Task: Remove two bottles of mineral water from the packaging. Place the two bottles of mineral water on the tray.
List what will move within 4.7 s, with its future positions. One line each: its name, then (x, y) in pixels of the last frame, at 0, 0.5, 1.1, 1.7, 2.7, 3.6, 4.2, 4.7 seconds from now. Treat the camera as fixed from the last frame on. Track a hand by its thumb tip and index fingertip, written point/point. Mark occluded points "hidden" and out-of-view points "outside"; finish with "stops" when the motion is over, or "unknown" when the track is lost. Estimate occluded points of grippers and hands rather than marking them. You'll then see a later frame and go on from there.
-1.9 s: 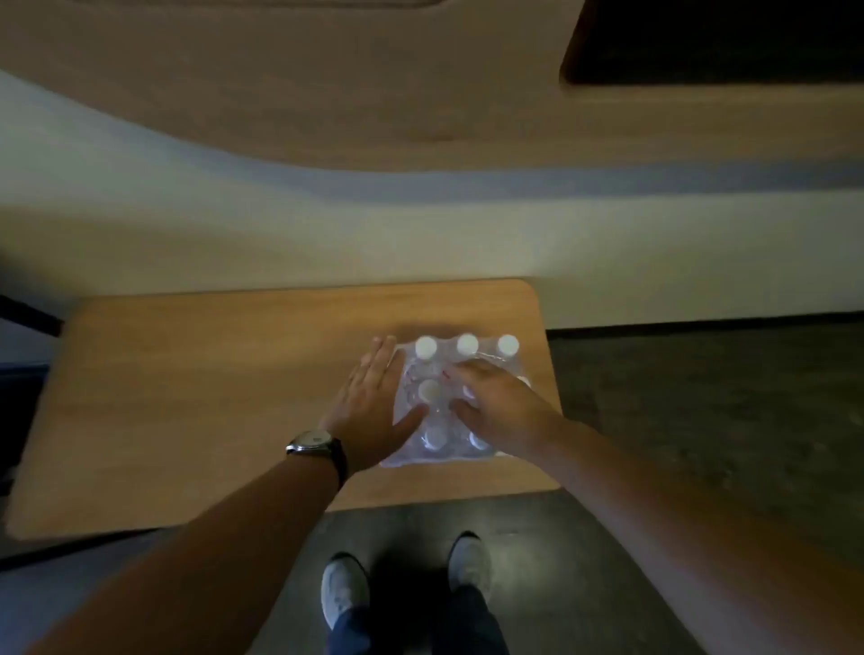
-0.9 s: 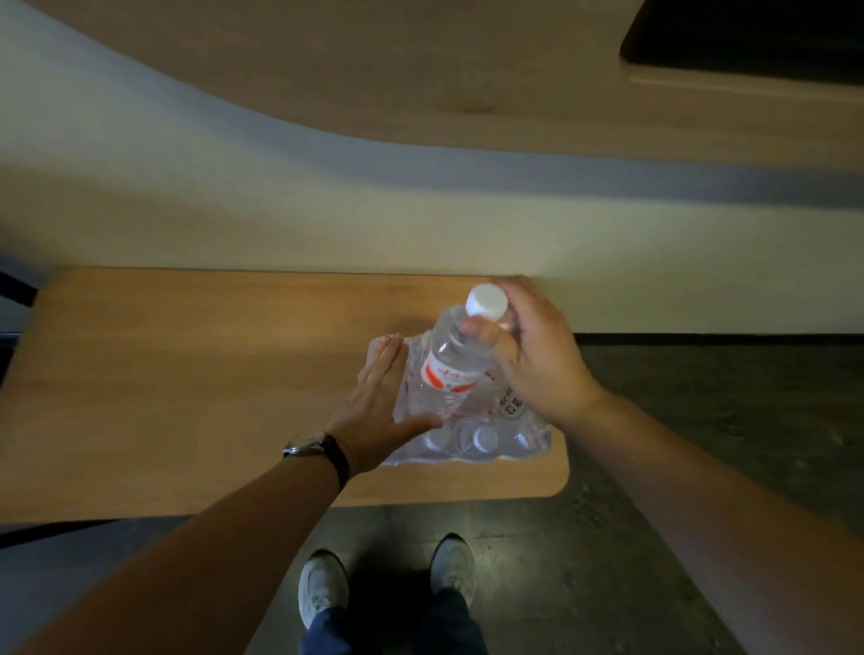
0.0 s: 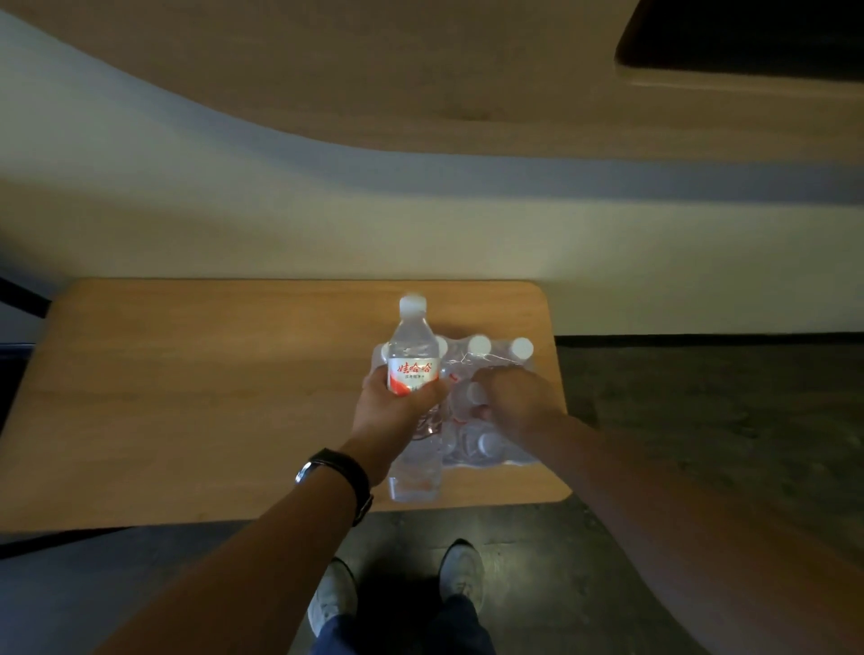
water bottle with red and white label: (414, 398) (415, 401) (312, 464) hidden hidden hidden outside outside
water bottle with red and white label: (471, 401) (515, 372) (413, 444) hidden hidden outside outside outside
left hand: (450, 385)/(434, 377) (446, 386)/(430, 379) (343, 437)/(323, 428) unknown
right hand: (474, 405)/(477, 385) (555, 304)/(547, 301) (349, 303)/(367, 351) unknown

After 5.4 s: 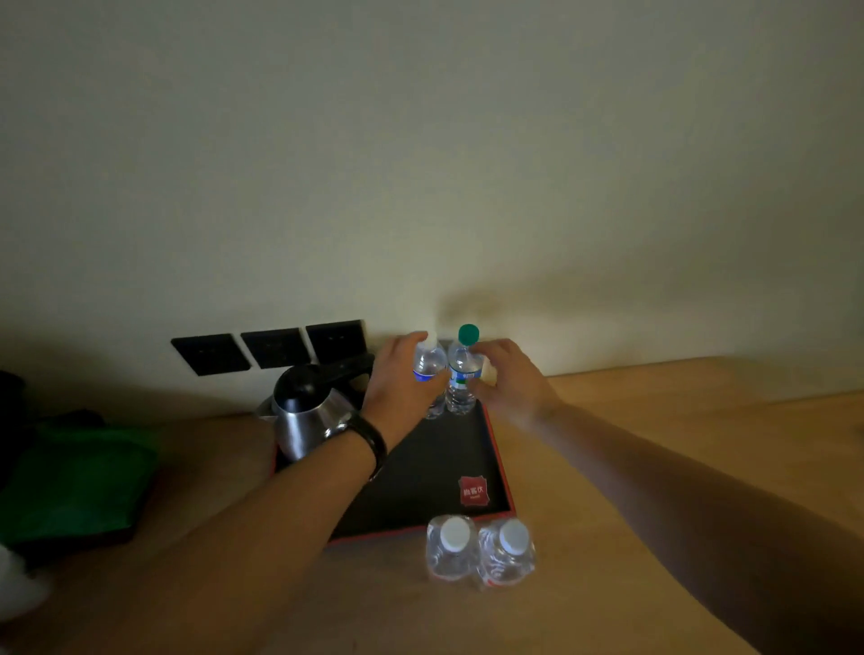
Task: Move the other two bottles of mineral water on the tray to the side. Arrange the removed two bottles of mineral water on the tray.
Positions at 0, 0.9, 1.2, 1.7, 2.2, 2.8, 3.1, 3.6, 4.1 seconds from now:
water bottle with red and white label: (451, 550) (451, 550) (451, 550) (451, 550) (451, 550) (451, 550) (450, 551) (448, 539) (440, 471)
water bottle with red and white label: (505, 552) (505, 552) (505, 552) (505, 552) (505, 552) (505, 552) (499, 554) (498, 541) (489, 471)
water bottle with blue label and white cap: (429, 374) (519, 370) (661, 422) (744, 487) (741, 486) (749, 478) stops
water bottle with green label and green cap: (462, 374) (558, 383) (713, 437) (806, 515) stops
left hand: (447, 375)/(427, 337) (559, 336)/(548, 328) (717, 395)/(703, 384) (817, 471)/(804, 452) (819, 470)/(791, 424) (550, 455)/(551, 444) (485, 553)/(470, 510) (472, 553)/(453, 497) (454, 441)/(448, 421)
right hand: (471, 383)/(471, 350) (576, 348)/(583, 335) (739, 407)/(744, 392) (840, 483)/(856, 474) (835, 481)/(854, 457) (542, 476)/(525, 440) (477, 573)/(468, 506) (483, 544)/(481, 508) (473, 434)/(474, 424)

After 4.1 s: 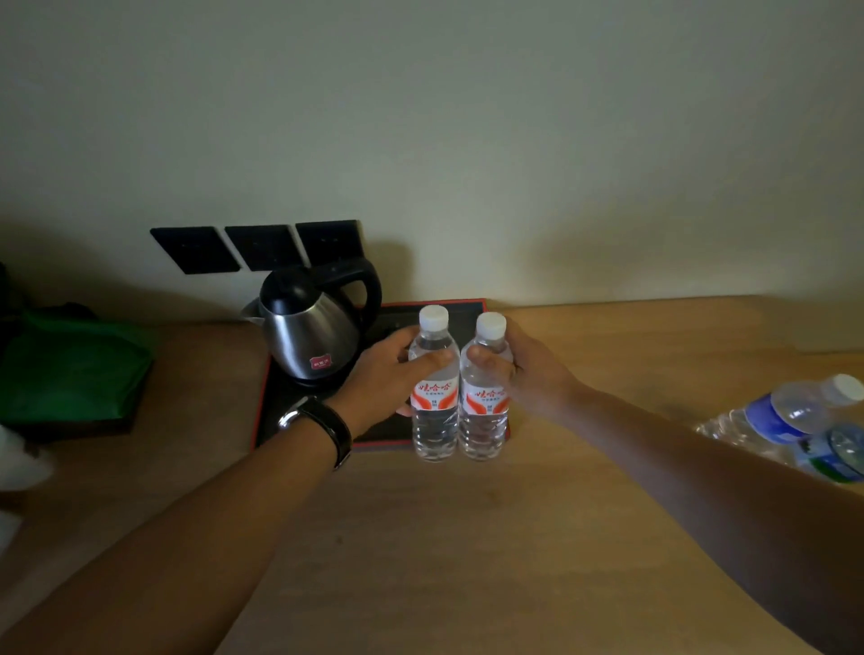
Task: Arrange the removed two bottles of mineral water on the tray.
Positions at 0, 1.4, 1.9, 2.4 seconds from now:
water bottle with red and white label: (433, 386) (431, 294) stops
water bottle with red and white label: (485, 389) (472, 297) stops
left hand: (447, 353)/(444, 332) (449, 285)/(426, 271) stops
right hand: (469, 344)/(471, 335) (458, 318)/(478, 276) stops

